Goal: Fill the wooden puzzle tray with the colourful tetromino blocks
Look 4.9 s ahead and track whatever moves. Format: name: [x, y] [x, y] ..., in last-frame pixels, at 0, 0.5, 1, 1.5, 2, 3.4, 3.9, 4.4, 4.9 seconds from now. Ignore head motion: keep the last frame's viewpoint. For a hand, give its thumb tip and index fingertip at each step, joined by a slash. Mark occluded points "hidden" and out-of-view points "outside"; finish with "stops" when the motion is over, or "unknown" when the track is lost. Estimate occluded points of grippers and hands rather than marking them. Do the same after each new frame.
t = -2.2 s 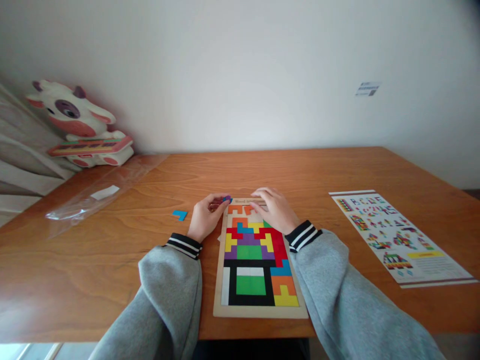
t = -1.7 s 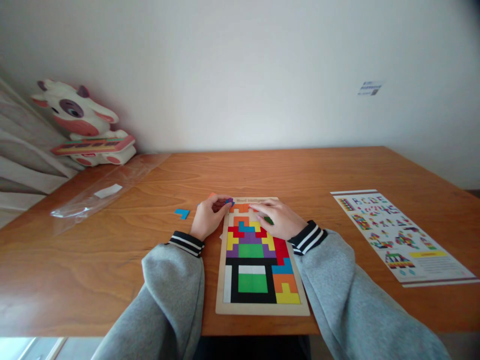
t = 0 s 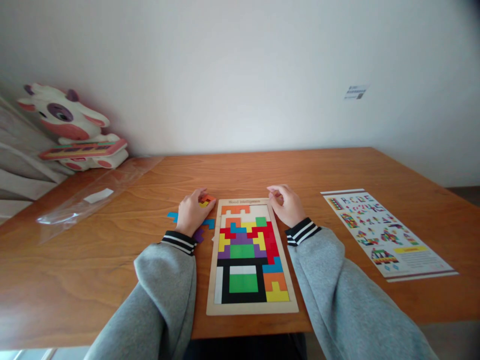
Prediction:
orange U-shaped block: [208, 198] [252, 198] [255, 209] stops
left hand: [214, 199]/[208, 189] [253, 212]/[251, 195] [249, 219]/[256, 214] [249, 221]/[255, 217] [233, 202]/[236, 198] [199, 241]/[201, 223] [206, 227]/[213, 223] [207, 223]/[207, 220] [200, 203]/[198, 199]
right hand: [271, 194]/[268, 190] [256, 200]/[254, 200] [258, 204]/[260, 201] [270, 192]/[266, 194] [264, 197]/[264, 198] stops

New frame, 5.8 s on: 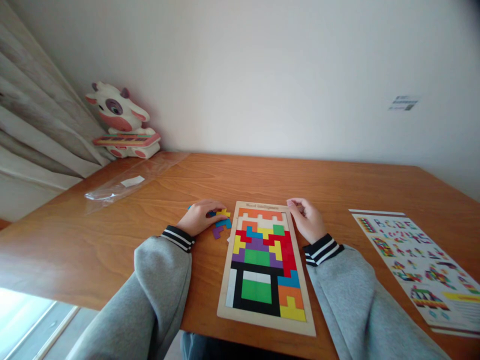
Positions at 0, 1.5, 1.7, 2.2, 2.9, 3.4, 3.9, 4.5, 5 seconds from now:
orange U-shaped block: [250, 225] [250, 225] [250, 225] [250, 225] [250, 225] [249, 224] [248, 225] [248, 224] [240, 205]
yellow T-shaped block: [223, 213] [252, 217] stops
left hand: [227, 216]/[226, 210] [244, 232]/[250, 217] [244, 232]/[251, 218] [245, 232]/[250, 218] [244, 231]/[251, 219] [247, 231]/[251, 220] [247, 233]/[248, 224] [247, 234]/[252, 219] [238, 209]/[236, 203]
right hand: [288, 201]/[288, 203] [275, 214]/[272, 215] [256, 222]/[257, 220] [250, 225]/[255, 222] [248, 226]/[255, 222] [249, 227]/[256, 221] [248, 228]/[255, 227] [252, 229]/[256, 223] [247, 237]/[250, 227]

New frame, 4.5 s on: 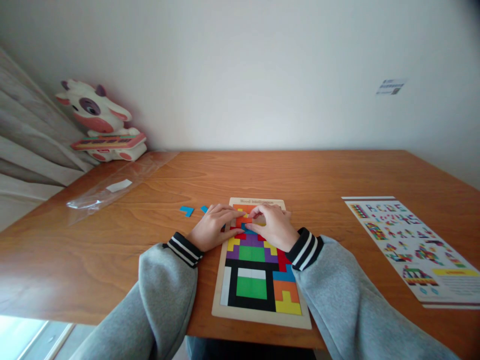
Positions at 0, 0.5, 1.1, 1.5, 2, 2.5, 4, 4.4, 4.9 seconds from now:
orange U-shaped block: [243, 220] [233, 202] [238, 205] [246, 206] hidden hidden [221, 190] [192, 182] [198, 192]
blue T-shaped block: [246, 228] [248, 229] [250, 218] [248, 213] [240, 207] [236, 203] [218, 192] [190, 182] [210, 199]
yellow T-shaped block: hidden hidden hidden hidden [258, 227] [259, 225] [281, 193] [279, 196] [270, 202]
left hand: [242, 231]/[246, 215] [230, 206]/[229, 201] [236, 211]/[234, 201] [248, 218]/[247, 209] [240, 209]/[239, 206] [235, 205]/[233, 203] [217, 194]/[216, 194] [187, 183]/[188, 185] [211, 201]/[209, 200]
right hand: [246, 225]/[250, 219] [242, 234]/[245, 224] [246, 217]/[250, 215] [248, 210]/[252, 209] [254, 230]/[261, 225] [251, 229]/[259, 225] [281, 198]/[278, 196] [280, 199]/[276, 190] [275, 204]/[273, 204]

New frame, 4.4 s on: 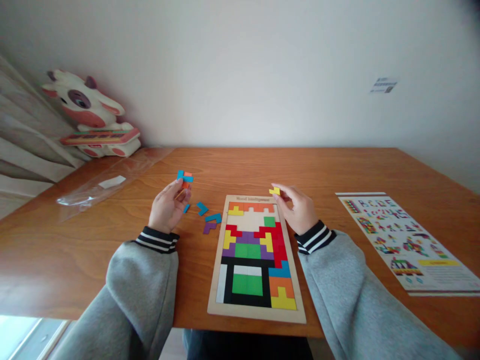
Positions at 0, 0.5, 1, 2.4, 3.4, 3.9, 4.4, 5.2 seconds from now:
orange U-shaped block: [187, 178] [193, 188] [198, 197] [208, 193] [244, 197] [256, 204] [245, 201] [243, 202]
blue T-shaped block: [185, 177] [205, 194] [214, 210] stops
yellow T-shaped block: [275, 191] [266, 198] [274, 192] [269, 201] [289, 185] [272, 196] [274, 194] [270, 199]
green square block: [269, 222] [269, 222] [269, 222] [269, 219] hidden hidden hidden [298, 204]
left hand: [182, 179]/[183, 181] [206, 197]/[205, 196] [198, 195]/[197, 194] [209, 201]/[208, 192] [251, 203]/[244, 189] [261, 210]/[256, 204] [243, 194]/[239, 192] [249, 202]/[244, 193]
right hand: [275, 195]/[272, 186] [270, 200]/[269, 200] [276, 195]/[274, 186] [264, 224]/[262, 208] [285, 193]/[282, 193] [267, 207]/[266, 206] [269, 203]/[269, 201] [259, 216]/[261, 206]

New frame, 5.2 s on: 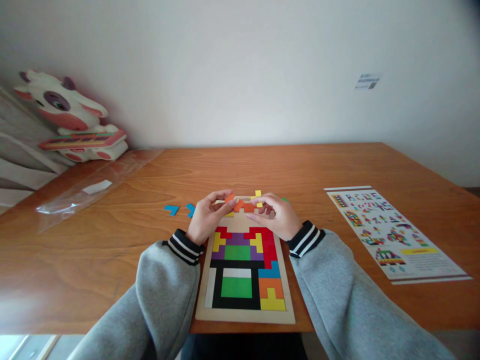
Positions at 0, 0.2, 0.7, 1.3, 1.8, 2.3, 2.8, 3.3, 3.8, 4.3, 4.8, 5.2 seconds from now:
orange U-shaped block: [231, 202] [241, 206] [245, 209] [242, 207] [246, 217] [247, 217] [247, 219] [243, 221] [240, 221] [240, 222] [239, 222] [238, 225]
yellow T-shaped block: [258, 198] [256, 200] [256, 200] [255, 199] [260, 194] [261, 195] [251, 207] [251, 207] [252, 208] [253, 206] [249, 212] [243, 204]
left hand: [237, 202]/[233, 193] [244, 209]/[240, 199] [240, 206]/[242, 200] [241, 209]/[243, 201] [243, 220]/[247, 211] [245, 221]/[247, 218] [244, 222]/[246, 219] [238, 225]/[238, 224] [227, 223]/[229, 213] [225, 222]/[229, 217] stops
right hand: [247, 216]/[250, 205] [245, 218]/[247, 207] [248, 219]/[249, 209] [256, 212]/[249, 207] [258, 208]/[254, 202] [259, 208]/[255, 203] [249, 225]/[248, 216] [248, 224]/[248, 216] [250, 219]/[249, 220] [252, 215]/[250, 217] [248, 225]/[248, 223] [243, 224]/[239, 212]

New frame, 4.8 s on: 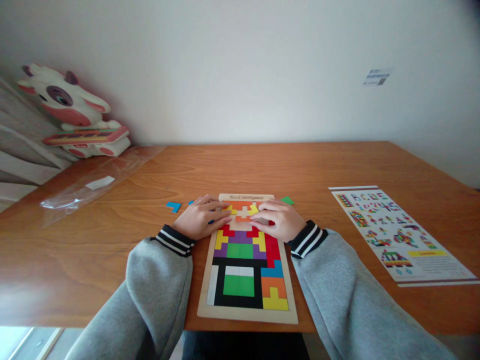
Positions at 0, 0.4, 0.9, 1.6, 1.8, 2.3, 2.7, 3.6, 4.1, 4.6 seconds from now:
yellow T-shaped block: [232, 211] [233, 211] [235, 215] [234, 213] [230, 209] [226, 202] [227, 203] [229, 200] [224, 197] [223, 199]
yellow T-shaped block: [252, 210] [246, 202] [247, 209] [248, 207] [254, 198] [260, 192] [253, 201] [236, 207] hidden hidden
left hand: [228, 220]/[233, 214] [228, 220]/[233, 216] [230, 223]/[234, 219] [230, 219]/[232, 209] [229, 215]/[230, 205] [224, 203]/[226, 195] [225, 203]/[227, 203] [229, 205]/[231, 207] [224, 201]/[225, 203] [222, 200]/[224, 203]
right hand: [251, 223]/[251, 221] [246, 222]/[242, 210] [245, 229]/[243, 218] [246, 232]/[245, 216] [251, 219]/[250, 208] [266, 201]/[256, 201] [257, 207]/[254, 202] [249, 218]/[239, 207] [246, 228]/[239, 222] [232, 232]/[227, 217]

